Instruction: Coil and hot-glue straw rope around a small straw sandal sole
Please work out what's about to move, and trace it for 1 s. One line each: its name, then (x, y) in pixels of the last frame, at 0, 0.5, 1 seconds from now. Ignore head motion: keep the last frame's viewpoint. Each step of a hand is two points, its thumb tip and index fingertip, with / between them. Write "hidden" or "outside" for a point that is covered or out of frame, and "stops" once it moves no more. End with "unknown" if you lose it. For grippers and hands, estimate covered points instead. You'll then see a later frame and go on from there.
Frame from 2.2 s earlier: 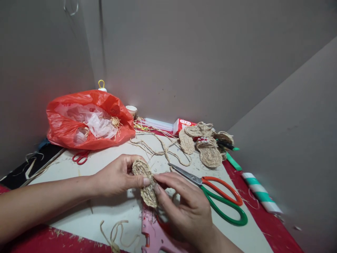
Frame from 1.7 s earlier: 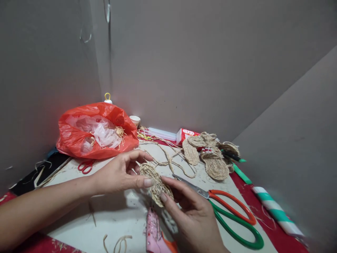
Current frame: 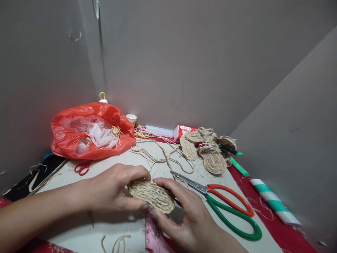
small woven straw sandal sole: (151, 195) (150, 200) (159, 183)
left hand: (147, 206)/(148, 189) (145, 207)/(147, 197) (148, 187)/(148, 155)
right hand: (157, 208)/(154, 185) (157, 209)/(152, 187) (162, 196)/(163, 176)

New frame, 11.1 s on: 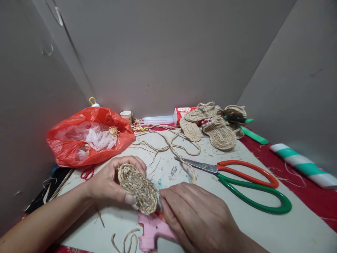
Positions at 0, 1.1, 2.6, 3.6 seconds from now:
small woven straw sandal sole: (138, 188) (137, 186) (135, 199) (141, 196)
left hand: (131, 210)/(141, 177) (143, 206)/(140, 174) (150, 234)/(137, 169) (145, 169)/(159, 183)
right hand: (172, 202)/(163, 209) (161, 197)/(160, 185) (166, 203)/(161, 189) (164, 194)/(157, 186)

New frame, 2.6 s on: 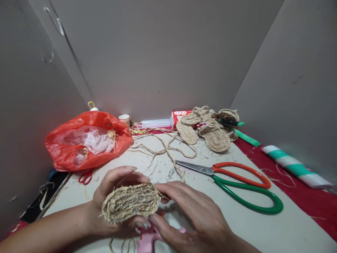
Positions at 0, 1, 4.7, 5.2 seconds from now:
small woven straw sandal sole: (132, 202) (138, 199) (131, 188) (130, 188)
pink hot glue gun: (151, 237) (151, 237) hidden (181, 198)
long twisted straw rope: (169, 153) (167, 151) (160, 150) (160, 150)
left hand: (145, 236)/(133, 172) (142, 173)/(155, 186) (135, 167)/(139, 184) (135, 166)/(138, 184)
right hand: (162, 206)/(156, 192) (160, 197)/(154, 189) unknown

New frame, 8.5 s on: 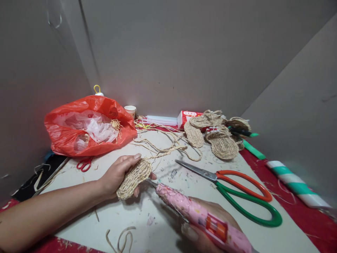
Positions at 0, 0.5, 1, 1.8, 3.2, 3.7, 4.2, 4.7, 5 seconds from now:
small woven straw sandal sole: (134, 179) (131, 173) (126, 176) (126, 179) (142, 166) (149, 159) (152, 155) stops
pink hot glue gun: hidden (173, 225) (160, 216) stops
long twisted straw rope: (171, 147) (165, 145) (145, 148) (141, 151) (156, 141) (159, 135) (175, 138) (183, 132) (183, 132)
left hand: (144, 155)/(152, 178) (141, 150)/(148, 168) (128, 149)/(134, 171) (130, 154)/(129, 171) (139, 143)/(140, 155) (142, 138)/(145, 149) (141, 134)/(148, 145) (137, 134)/(147, 145) (141, 135)/(147, 146)

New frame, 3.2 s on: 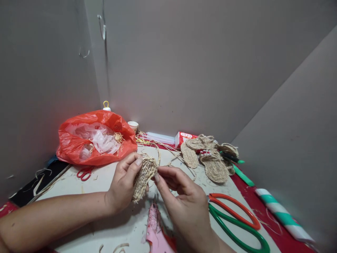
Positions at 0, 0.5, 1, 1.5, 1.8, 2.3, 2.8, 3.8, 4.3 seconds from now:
small woven straw sandal sole: (144, 179) (151, 172) (153, 169) (153, 168) (151, 168) (163, 159) (159, 162) (161, 166) (161, 165)
long twisted straw rope: (160, 158) (162, 154) (174, 158) (179, 154) stops
left hand: (144, 158)/(143, 168) (146, 153)/(148, 164) (146, 151)/(151, 160) (142, 150)/(150, 160) (145, 151)/(150, 161) (156, 142)/(159, 150) (159, 150)/(157, 154) (157, 151)/(154, 159) (157, 153)/(155, 161)
right hand: (158, 177)/(155, 174) (163, 174)/(159, 165) (163, 173)/(165, 162) (159, 178)/(162, 170) (155, 178)/(160, 169) (168, 165)/(172, 159) (165, 168)/(168, 162) (161, 173)/(165, 161) (161, 172)/(165, 160)

